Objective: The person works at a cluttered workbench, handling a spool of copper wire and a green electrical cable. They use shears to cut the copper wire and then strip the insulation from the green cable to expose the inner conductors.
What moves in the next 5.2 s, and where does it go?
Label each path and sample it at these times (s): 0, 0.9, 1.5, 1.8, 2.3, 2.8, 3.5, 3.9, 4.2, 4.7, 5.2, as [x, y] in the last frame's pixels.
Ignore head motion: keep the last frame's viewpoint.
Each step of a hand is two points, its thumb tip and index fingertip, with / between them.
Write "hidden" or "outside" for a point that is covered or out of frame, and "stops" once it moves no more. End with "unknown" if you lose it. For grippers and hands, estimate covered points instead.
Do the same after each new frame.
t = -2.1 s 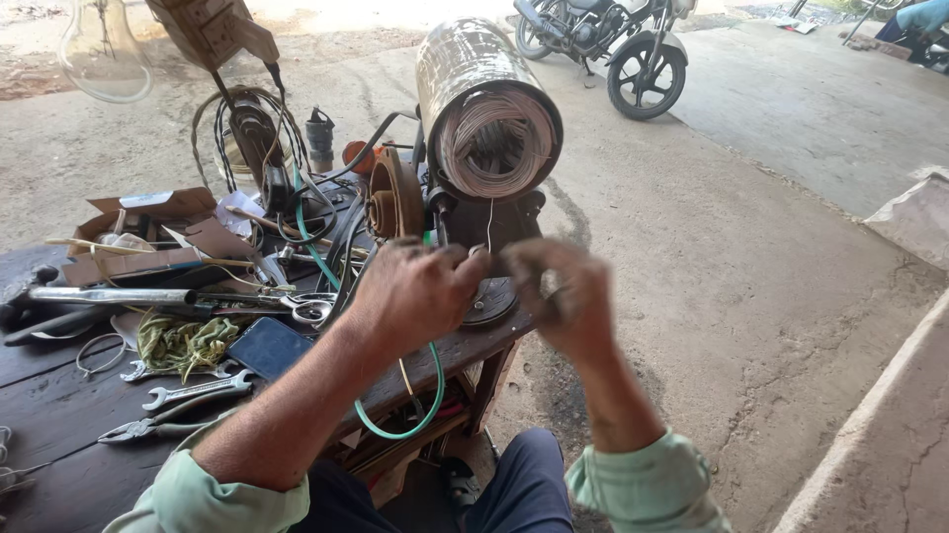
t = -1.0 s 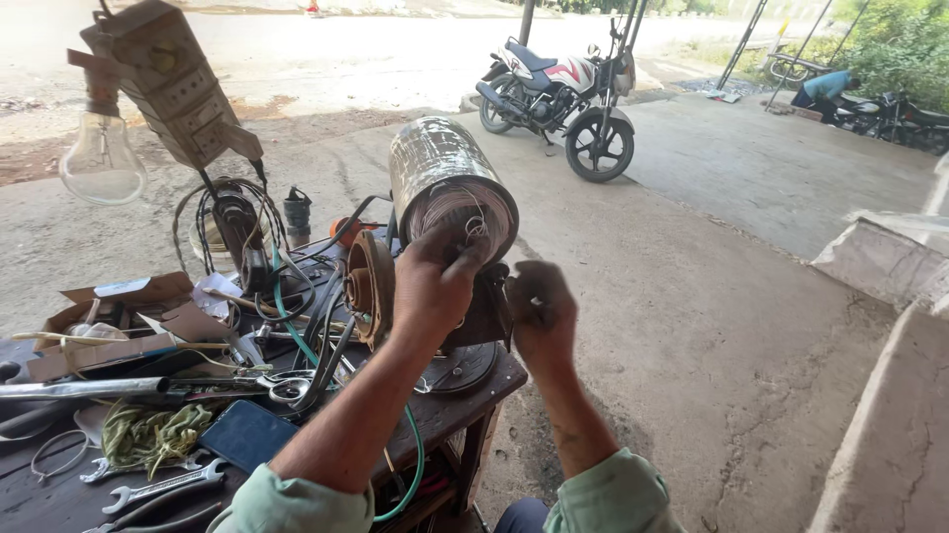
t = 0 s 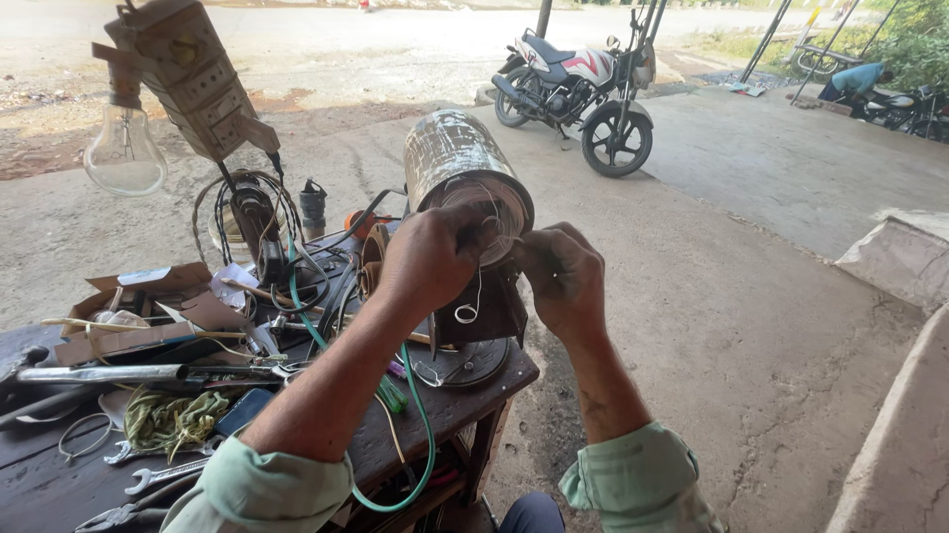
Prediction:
thin white winding lead wire: [469, 309] [469, 309] [469, 309] [469, 309] [469, 309] [469, 309] [469, 309] [492, 294] [510, 275] [439, 268] [470, 303]
thin white winding lead wire: [512, 244] [516, 265] [510, 258] [529, 290] [560, 254] hidden hidden hidden hidden hidden hidden
thin white winding lead wire: [491, 225] [498, 222] hidden hidden hidden [442, 190] stops
left hand: [491, 231]/[488, 219] [497, 249]/[495, 201] [483, 249]/[498, 242] [501, 229]/[500, 227] [419, 151]/[407, 125] [418, 250]/[431, 221] [376, 218]/[387, 210] [419, 290]/[411, 281] [440, 311]/[433, 280] [422, 276]/[422, 264] [460, 337]/[461, 336]
right hand: [515, 250]/[516, 247] [518, 281]/[511, 273] [522, 257]/[516, 252] [503, 289]/[505, 276] [539, 261]/[549, 247] [466, 269]/[459, 239] [453, 299]/[456, 266] [479, 318]/[489, 313] [530, 278]/[536, 285] [557, 291]/[562, 283] [541, 278]/[552, 290]

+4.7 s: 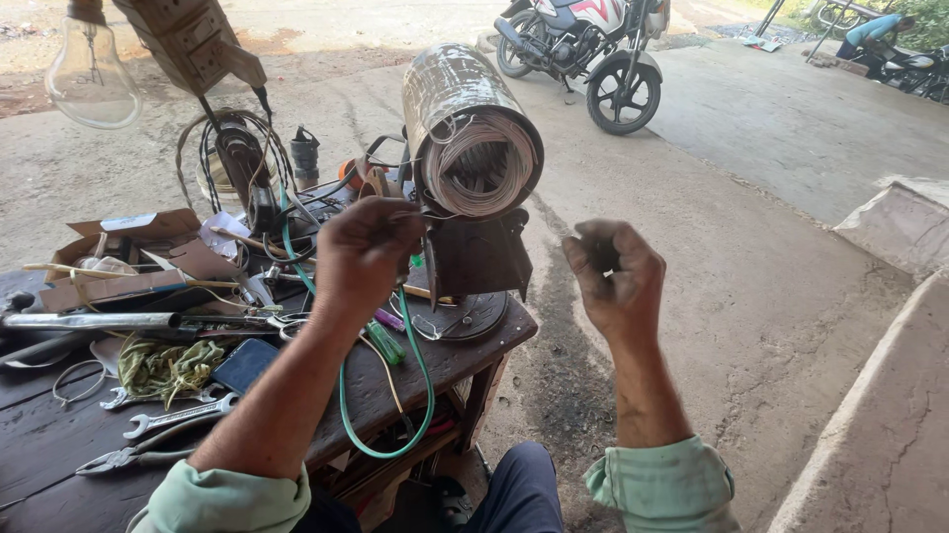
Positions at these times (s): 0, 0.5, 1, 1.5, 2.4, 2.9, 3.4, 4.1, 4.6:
thin white winding lead wire: [439, 218] [471, 256] [460, 254] [447, 253] [447, 253] [447, 253] [447, 253] [467, 274] [463, 262]
left hand: [421, 227]/[421, 213] [459, 290]/[460, 290] [448, 282]/[452, 263] [362, 244]/[361, 220] [454, 80]/[450, 59] unknown
right hand: [560, 246]/[566, 237] [544, 232]/[555, 245] [541, 257]/[556, 271] [604, 261]/[599, 269] [472, 341]/[497, 315] [505, 459]/[514, 451] [533, 460]/[547, 469] [483, 232]/[479, 226] [441, 266]/[461, 266]

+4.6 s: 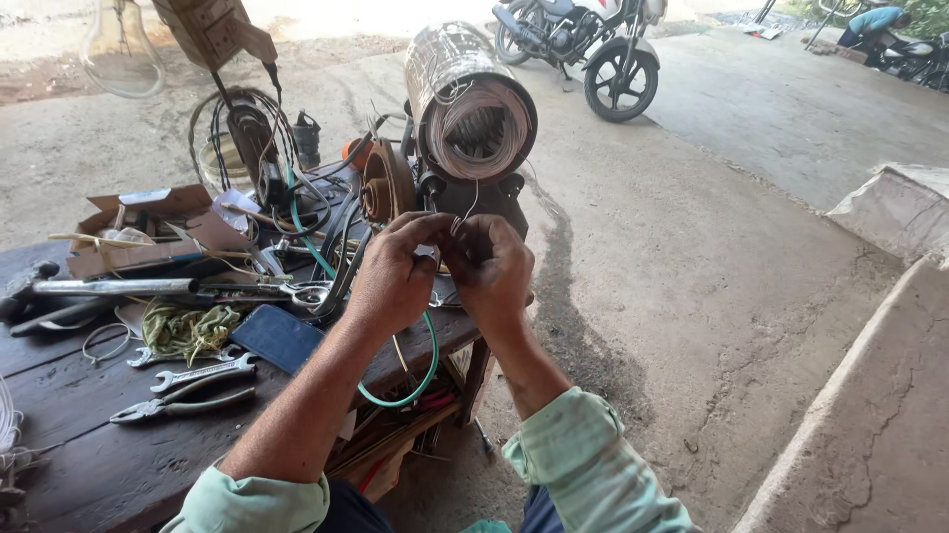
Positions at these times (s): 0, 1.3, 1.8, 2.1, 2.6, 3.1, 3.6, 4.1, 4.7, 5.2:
thin white winding lead wire: [464, 216] [484, 268] [462, 258] stops
thin white winding lead wire: hidden hidden hidden [526, 230] [525, 257] [523, 286] [510, 298] [494, 313] stops
thin white winding lead wire: [448, 92] [448, 92] [448, 92] [448, 92] hidden hidden hidden [490, 119] [484, 123] [561, 189]
left hand: [424, 263]/[450, 221] [477, 323]/[484, 300] [483, 454]/[496, 432] [495, 278]/[493, 250] [516, 178]/[527, 170] [523, 346]/[536, 331] [477, 354]/[484, 322] [458, 143]/[468, 132] [495, 180]/[491, 150] [600, 512]/[601, 510]
right hand: [443, 231]/[462, 231] [545, 262]/[549, 262] [550, 204]/[574, 193] [526, 222]/[526, 222] [517, 441]/[530, 424] [492, 143]/[501, 129] [431, 94]/[437, 82] [455, 133]/[463, 119] [480, 90]/[470, 92] [470, 103]/[478, 92]

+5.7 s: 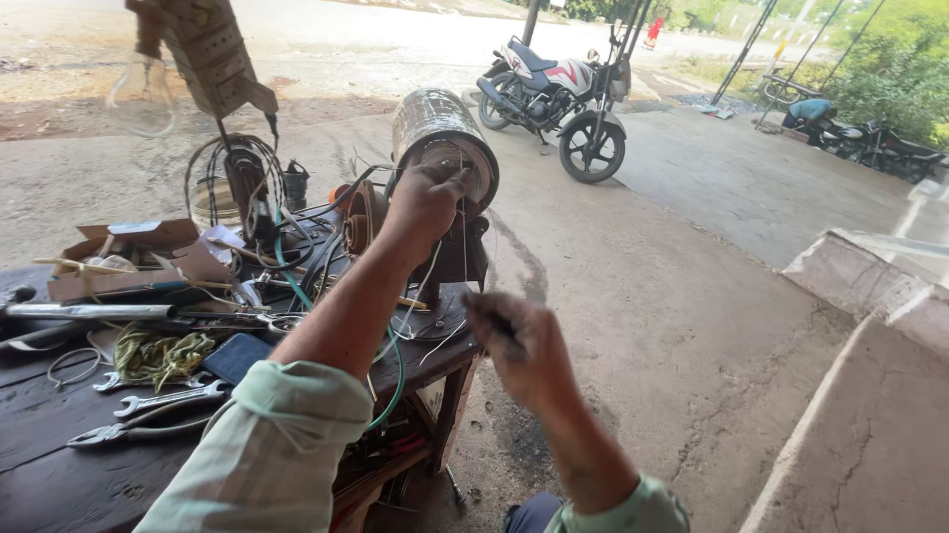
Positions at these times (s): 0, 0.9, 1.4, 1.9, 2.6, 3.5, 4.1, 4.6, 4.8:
large metal shears: [252, 318] [252, 318] [252, 318] [252, 318] [252, 318] [252, 318] [239, 314] [261, 312] [253, 299]
thin white winding lead wire: [464, 244] [481, 246] hidden hidden hidden [477, 180] stops
thin white winding lead wire: hidden hidden [362, 167] [365, 217] [298, 214] [343, 232] [378, 246] stops
left hand: [473, 165]/[480, 176] [385, 432]/[400, 416] [376, 178]/[361, 162] [346, 269]/[332, 281] [158, 303]/[176, 315] [260, 352]/[260, 369] [324, 418]/[303, 389] [334, 419]/[317, 394] [328, 413]/[310, 390]
right hand: [472, 316]/[468, 306] [483, 249]/[482, 249] [362, 179]/[353, 148] [378, 181]/[364, 172] [365, 194]/[366, 188] [483, 368]/[479, 365] [259, 307]/[240, 295] [292, 320]/[284, 301] [272, 289]/[271, 284]

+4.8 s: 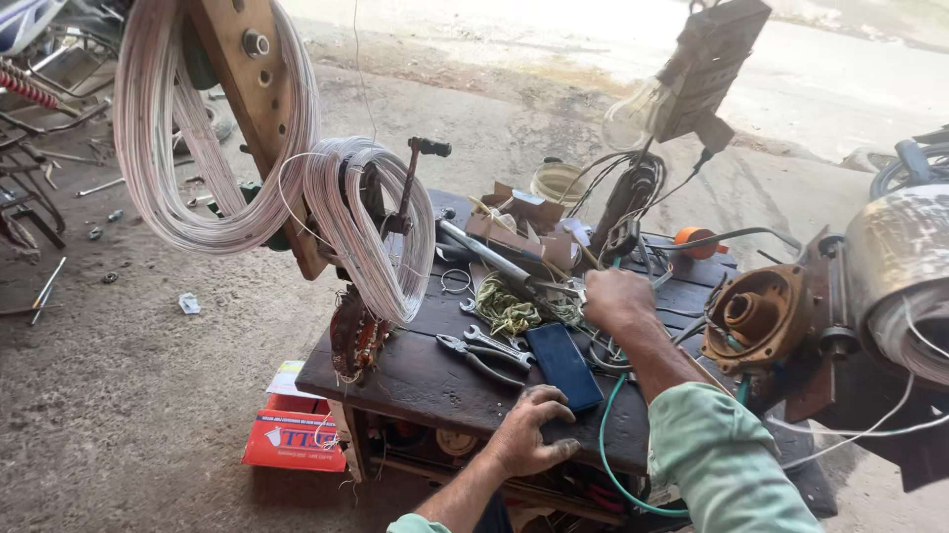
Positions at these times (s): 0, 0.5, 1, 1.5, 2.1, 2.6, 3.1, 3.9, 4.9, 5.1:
large metal shears: [578, 301] [655, 506] outside outside outside [741, 527] outside outside outside outside
thin white winding lead wire: [867, 429] [867, 429] [867, 429] [850, 408] [832, 385] [864, 410] [906, 442] stops
thin white winding lead wire: outside outside outside outside [846, 382] [879, 410] outside outside outside outside
thin white winding lead wire: [867, 432] [867, 432] [867, 432] hidden hidden [864, 478] [918, 422] stops
left hand: [592, 448]/[585, 413] [556, 383]/[556, 376] [763, 349]/[760, 247] outside [680, 413]/[648, 425] [682, 477]/[677, 460] [477, 315]/[474, 307] [770, 476]/[811, 452] outside outside
right hand: [598, 302]/[597, 295] outside/[682, 510] outside outside outside outside outside outside outside outside

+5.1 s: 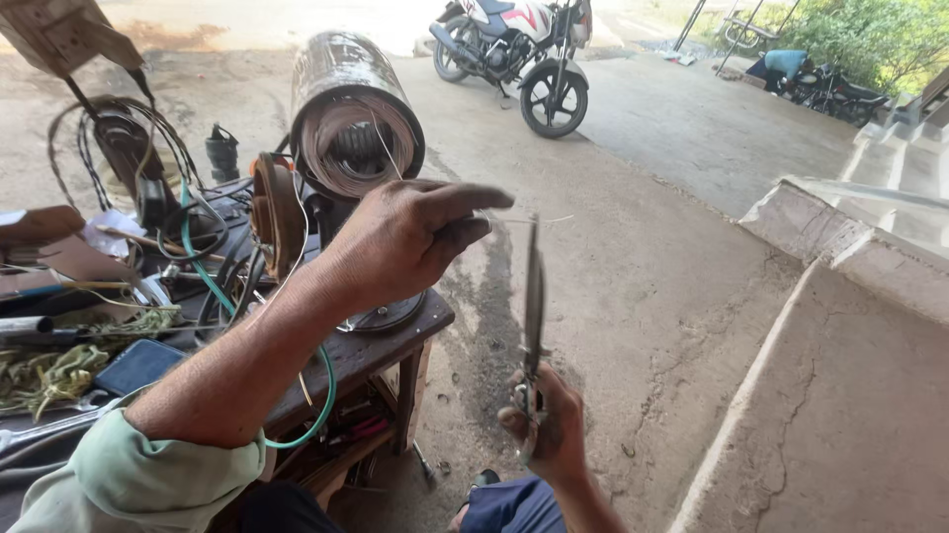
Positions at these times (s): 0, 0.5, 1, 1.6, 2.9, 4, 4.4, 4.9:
large metal shears: [531, 363] [558, 340] [535, 299] [519, 333] [496, 300] [596, 342] [528, 372] [548, 390]
thin white winding lead wire: hidden hidden hidden hidden hidden [411, 274] [411, 274] [543, 270]
thin white winding lead wire: [400, 178] [368, 124] [390, 163] [417, 211] [399, 199] [358, 245] stops
left hand: [491, 223]/[508, 202] [320, 153]/[326, 139] [331, 151]/[333, 141] [466, 227]/[471, 220] [483, 266]/[440, 243] [343, 293]/[320, 265] [441, 330]/[471, 317] [514, 285]/[516, 276]
right hand: [502, 406]/[516, 383] [520, 387]/[538, 361] [499, 363]/[516, 338] [483, 389]/[527, 326] [470, 360]/[492, 351] [554, 390]/[551, 379] [495, 422]/[506, 414] [505, 429]/[530, 391]

